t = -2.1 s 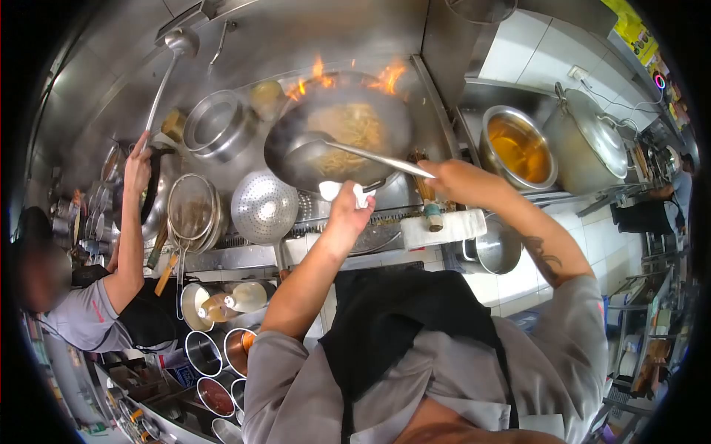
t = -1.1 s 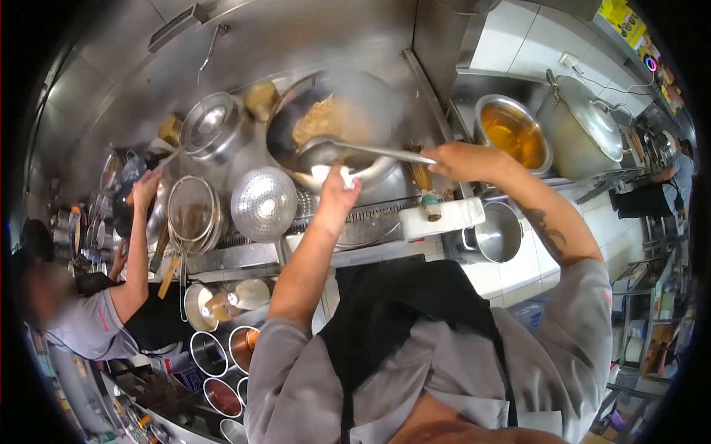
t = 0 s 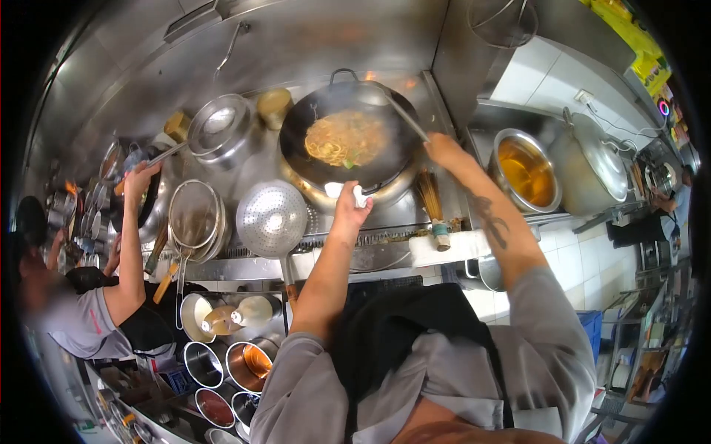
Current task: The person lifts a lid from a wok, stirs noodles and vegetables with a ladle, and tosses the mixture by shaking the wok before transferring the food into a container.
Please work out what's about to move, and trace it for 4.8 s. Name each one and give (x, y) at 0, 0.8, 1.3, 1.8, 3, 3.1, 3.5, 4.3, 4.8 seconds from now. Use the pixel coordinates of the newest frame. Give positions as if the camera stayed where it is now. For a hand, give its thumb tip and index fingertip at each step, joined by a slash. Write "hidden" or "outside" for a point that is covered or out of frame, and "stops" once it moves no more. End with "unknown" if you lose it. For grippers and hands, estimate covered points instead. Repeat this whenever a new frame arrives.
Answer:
black wok: (349, 135) (356, 152) (359, 168) (357, 150) (357, 150) (357, 154) (352, 141) (348, 135) (345, 133)
long metal ladle with wooden grip: (409, 120) (409, 187) (405, 158) (411, 185) (414, 175) (414, 167) (428, 166) (418, 150) (356, 155)
white folded cloth: (340, 191) (346, 204) (354, 243) (344, 205) (340, 199) (345, 211) (335, 193) stops
stir-fried noodles and vegetables: (344, 139) (357, 152) (346, 115) (357, 143) (347, 148) (348, 146) (344, 150) (345, 139) (347, 137)
left hand: (356, 181)/(357, 182) (363, 195)/(366, 193) (374, 240)/(374, 239) (362, 196)/(365, 195) (359, 189)/(361, 190) (363, 207)/(365, 207) (352, 188)/(352, 188) (353, 185)/(352, 185) (356, 183)/(355, 184)
right hand: (425, 143)/(430, 143) (465, 211)/(455, 193) (444, 188)/(443, 180) (460, 207)/(450, 193) (459, 198)/(457, 191) (451, 194)/(450, 187) (476, 203)/(474, 187) (436, 190)/(438, 186) (385, 184)/(383, 179)

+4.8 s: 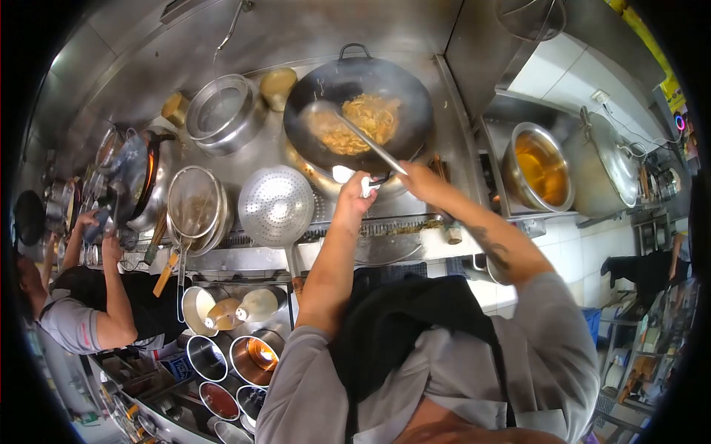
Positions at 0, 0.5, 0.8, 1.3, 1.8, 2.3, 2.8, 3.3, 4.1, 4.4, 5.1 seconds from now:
black wok: (358, 118) (370, 135) (372, 141) (376, 142) (371, 130) (362, 125) (362, 130) (375, 146) (375, 140) (372, 144) (370, 151)
long metal ladle with wooden grip: (370, 143) (424, 182) (426, 157) (440, 182) (441, 152) (425, 116) (414, 158) (434, 171) (420, 162) (418, 161) (437, 160)
white folded cloth: (348, 176) (355, 192) (358, 210) (355, 202) (350, 191) (348, 178) (350, 187) (359, 201) (355, 203) (355, 216) (359, 234)
stir-fried noodles and vegetables: (360, 122) (378, 137) (371, 121) (374, 133) (362, 119) (357, 129) (373, 135) (377, 139) (372, 136) (370, 135) (365, 121)
left hand: (368, 172)/(367, 173) (379, 185)/(380, 183) (377, 205)/(378, 207) (379, 194)/(378, 191) (372, 190)/(371, 189) (367, 173)/(366, 175) (375, 185)/(370, 182) (382, 193)/(382, 193) (373, 198)/(375, 201) (375, 213)/(376, 215) (377, 230)/(378, 230)
right hand: (400, 176)/(398, 169) (483, 208)/(473, 193) (461, 185)/(458, 176) (486, 204)/(478, 189) (488, 187)/(488, 176) (438, 140)/(442, 145) (459, 187)/(453, 168) (473, 199)/(467, 186) (462, 194)/(460, 187) (465, 200)/(462, 185) (478, 201)/(481, 190)

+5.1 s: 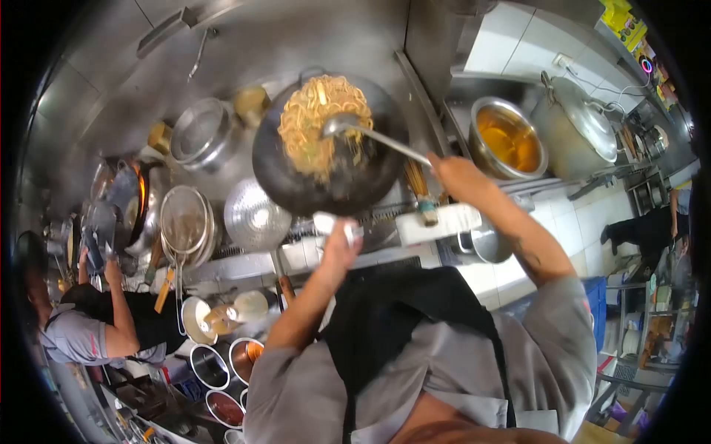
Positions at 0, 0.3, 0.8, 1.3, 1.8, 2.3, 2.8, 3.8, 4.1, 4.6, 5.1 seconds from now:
black wok: (330, 147) (323, 126) (318, 125) (323, 137) (333, 155) (328, 134) (323, 125) (324, 137) (328, 140) (329, 139) (326, 130)
long metal ladle with wooden grip: (389, 142) (394, 120) (338, 127) (373, 151) (376, 138) (396, 151) (412, 112) (382, 168) (377, 143) (391, 163) (382, 125)
white folded cloth: (330, 224) (314, 180) (314, 176) (321, 189) (335, 237) (315, 189) (313, 176) (319, 194) (327, 207) (320, 197) (317, 190)
stir-fried noodles and vegetables: (321, 120) (322, 131) (316, 129) (331, 142) (321, 112) (319, 141) (318, 131) (331, 134) (327, 127) (328, 132) (321, 127)
left hand: (347, 218)/(348, 219) (331, 174)/(330, 175) (333, 167)/(332, 169) (342, 180)/(341, 180) (356, 232)/(355, 233) (337, 182)/(337, 183) (330, 171)/(329, 173) (340, 184)/(340, 183) (345, 202)/(345, 204) (340, 186)/(339, 186) (336, 187)/(336, 190)
right hand: (435, 174)/(437, 164) (429, 167)/(429, 147) (354, 148)/(355, 144) (424, 173)/(412, 155) (416, 163)/(410, 147) (445, 173)/(438, 163) (442, 139)/(442, 131) (438, 180)/(424, 164) (417, 165)/(410, 151) (433, 176)/(430, 168) (426, 148)/(423, 135)

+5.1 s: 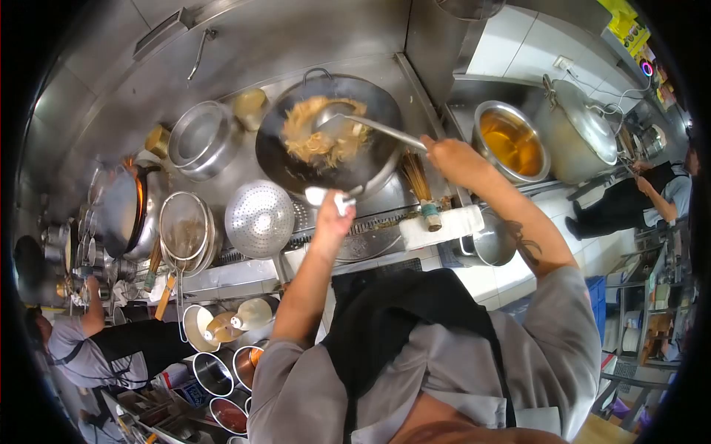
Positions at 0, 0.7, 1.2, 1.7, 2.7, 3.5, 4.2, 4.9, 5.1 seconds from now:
black wok: (330, 135) (321, 128) (327, 139) (337, 159) (325, 130) (329, 149) (333, 146) stops
long metal ladle with wooden grip: (389, 131) (338, 145) (389, 167) (381, 144) (395, 111) (378, 156) (387, 162) (403, 172) (392, 162)
white folded cloth: (321, 196) (318, 182) (321, 192) (341, 241) (319, 181) (326, 197) (321, 209) (315, 204) (316, 196)
stir-fried noodles and vegetables: (324, 132) (320, 133) (335, 140) (323, 114) (322, 135) (336, 146) (323, 125) (327, 140) (324, 138)
left hand: (340, 193)/(341, 196) (337, 177)/(335, 177) (343, 185)/(344, 185) (360, 231)/(360, 233) (338, 177)/(335, 179) (345, 187)/(346, 187) (343, 209)/(342, 209) (337, 200)/(334, 200) (336, 194)/(335, 196)
right hand: (433, 155)/(430, 142) (375, 166)/(371, 154) (445, 186)/(432, 168) (426, 170)/(421, 157) (416, 137)/(418, 130) (431, 178)/(421, 161) (435, 187)/(433, 175) (458, 193)/(446, 176) (433, 181)/(427, 170)

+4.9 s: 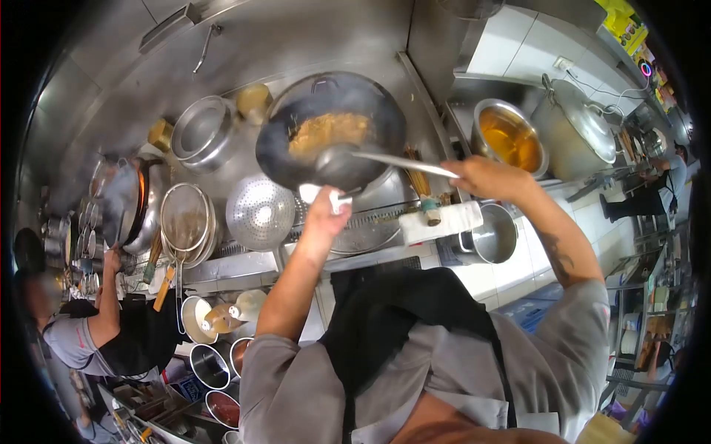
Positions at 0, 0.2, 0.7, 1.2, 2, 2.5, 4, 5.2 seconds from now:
black wok: (331, 137) (333, 133) (331, 141) (329, 133) (326, 124) (342, 145) (335, 157) (331, 137)
long metal ladle with wooden grip: (402, 162) (391, 153) (397, 167) (410, 126) (371, 143) (406, 162) (379, 146) (388, 168)
white folded cloth: (315, 194) (317, 186) (317, 199) (317, 194) (317, 175) (336, 194) (328, 241) (315, 190)
stir-fried noodles and vegetables: (329, 132) (326, 130) (328, 135) (327, 133) (334, 126) (347, 134) (323, 116) (327, 136)
left hand: (337, 190)/(334, 190) (336, 185)/(336, 187) (336, 189)/(336, 189) (336, 192)/(337, 194) (337, 171)/(335, 171) (359, 182)/(357, 182) (344, 227)/(346, 225) (335, 190)/(332, 192)
right hand: (456, 183)/(444, 167) (432, 173)/(426, 162) (447, 181)/(440, 173) (450, 159)/(447, 143) (413, 159)/(406, 147) (453, 174)/(442, 165) (421, 176)/(420, 165) (437, 194)/(427, 182)

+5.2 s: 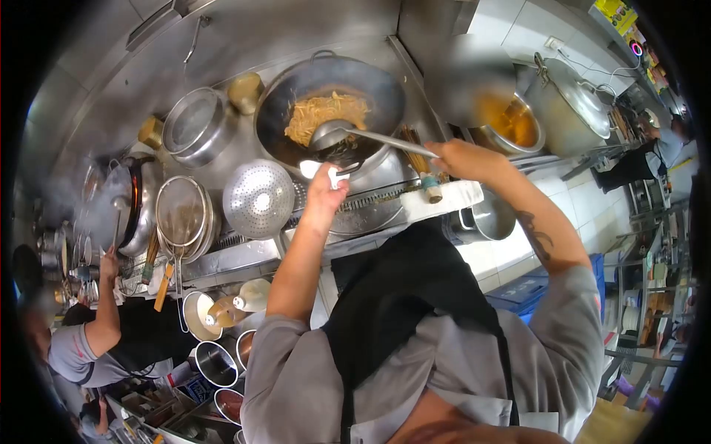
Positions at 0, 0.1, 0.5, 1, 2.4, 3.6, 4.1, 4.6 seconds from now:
black wok: (330, 115) (331, 119) (339, 130) (339, 112) (487, 168) (503, 192) (504, 215) (506, 208)
long metal ladle with wooden grip: (391, 141) (398, 145) (392, 131) (420, 99) (502, 268) (436, 240) (457, 268) (443, 252)
white folded cloth: (315, 170) (317, 180) (332, 213) (309, 176) (395, 176) (439, 142) (440, 159) (442, 156)
stir-fried noodles and vegetables: (325, 115) (325, 117) (326, 100) (334, 111) (491, 168) (510, 185) (519, 210) (512, 196)
left hand: (336, 168)/(334, 171) (339, 171)/(336, 173) (346, 200)/(347, 205) (328, 168)/(329, 173) (404, 189)/(406, 198) (433, 156)/(432, 161) (432, 175)/(431, 178) (435, 171)/(436, 175)
right hand: (442, 165)/(431, 154) (444, 166)/(433, 151) (440, 160)/(435, 143) (449, 144)/(448, 126) (497, 271)/(497, 267) (405, 247)/(421, 239) (421, 283)/(436, 271) (421, 267)/(437, 248)

